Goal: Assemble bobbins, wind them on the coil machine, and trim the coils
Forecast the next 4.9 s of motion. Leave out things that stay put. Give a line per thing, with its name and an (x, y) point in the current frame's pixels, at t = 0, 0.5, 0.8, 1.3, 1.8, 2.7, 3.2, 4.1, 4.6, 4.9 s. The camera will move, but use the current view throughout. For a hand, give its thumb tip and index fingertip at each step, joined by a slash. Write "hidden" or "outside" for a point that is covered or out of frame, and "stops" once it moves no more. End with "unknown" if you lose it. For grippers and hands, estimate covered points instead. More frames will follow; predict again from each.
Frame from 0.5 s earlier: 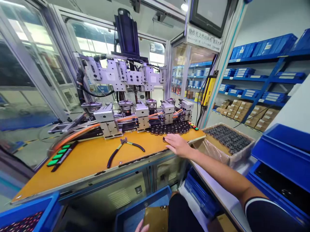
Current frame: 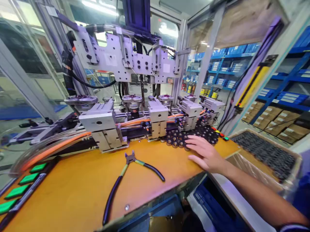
black-handled cutting pliers: (132, 162) (132, 162) (135, 165) (139, 166) (127, 114) (124, 63) (77, 61) (86, 82) (90, 53) (133, 70)
right hand: (189, 156)/(186, 147) (153, 181)/(152, 164) (139, 177)/(141, 169) (147, 179)/(143, 173) (147, 107)/(122, 109) (125, 44)/(119, 75) (61, 55)/(72, 59) (61, 76)/(71, 83) (84, 44)/(93, 53) (128, 66)/(134, 70)

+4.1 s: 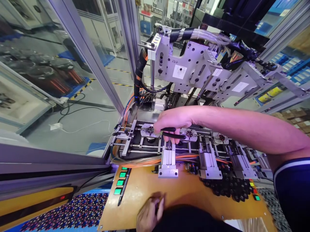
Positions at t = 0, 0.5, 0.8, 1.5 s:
black-handled cutting pliers: (165, 132) (185, 127) (214, 138) (211, 140)
left hand: (161, 199)/(161, 200) (161, 203)/(161, 202) (158, 206)/(161, 204) (162, 201)/(161, 204)
right hand: (153, 135)/(156, 137) (185, 131)/(188, 135) (210, 137)/(214, 144) (202, 140)/(203, 143)

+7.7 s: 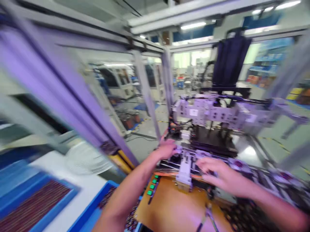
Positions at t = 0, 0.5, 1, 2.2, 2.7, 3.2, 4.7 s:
copper-wound coil: hidden hidden (167, 158) (179, 212) (175, 200) (177, 204) (177, 204)
copper-wound coil: hidden hidden hidden outside (188, 207) (191, 208) (191, 208)
copper-wound coil: hidden hidden (238, 163) (238, 163) (238, 163) (238, 163) (245, 174)
copper-wound coil: hidden hidden (284, 175) (284, 175) (284, 175) (284, 175) (296, 168)
left hand: (178, 152)/(179, 146) (179, 153)/(178, 148) (170, 163)/(171, 164) (182, 217)/(173, 194) (179, 201)/(175, 192) (178, 208)/(174, 197) (252, 180)/(252, 179)

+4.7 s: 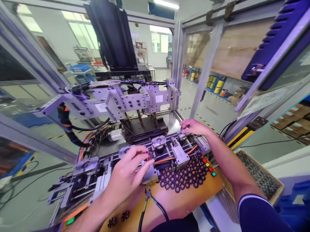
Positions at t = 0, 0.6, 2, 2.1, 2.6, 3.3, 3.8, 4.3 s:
copper-wound coil: (147, 157) (103, 224) (117, 222) (114, 223) (104, 228) (104, 228) hidden hidden
copper-wound coil: (183, 128) (150, 202) (126, 226) (124, 226) (113, 223) stops
black ring bobbin: hidden hidden hidden hidden (168, 181) outside outside (75, 165)
left hand: (150, 159)/(151, 158) outside (130, 227)/(124, 213) (128, 225)/(125, 214) outside/(104, 227) outside outside (119, 226)/(114, 213)
right hand: (179, 131)/(181, 130) (148, 208)/(148, 209) (136, 228)/(126, 220) (147, 220)/(138, 212) (169, 190)/(165, 190) outside outside (81, 168)/(80, 169)

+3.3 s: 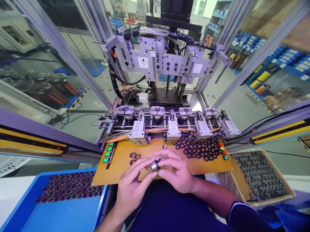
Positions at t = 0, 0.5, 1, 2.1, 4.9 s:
black ring bobbin: (155, 166) (142, 163) (122, 103) (123, 108) (125, 108)
left hand: (154, 171)/(156, 161) (143, 168)/(143, 159) (142, 159)/(140, 150) (142, 158)/(141, 152) unknown
right hand: (159, 174)/(156, 169) (146, 166)/(142, 166) (125, 107)/(124, 108) (130, 111)/(126, 114) (189, 158)/(185, 159)

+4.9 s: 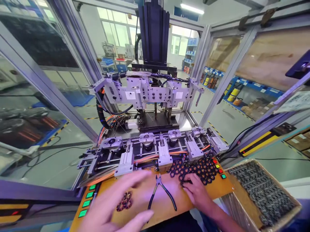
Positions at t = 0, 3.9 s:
black ring bobbin: (185, 183) (175, 133)
right hand: (186, 186)/(182, 188) (165, 188)/(162, 192)

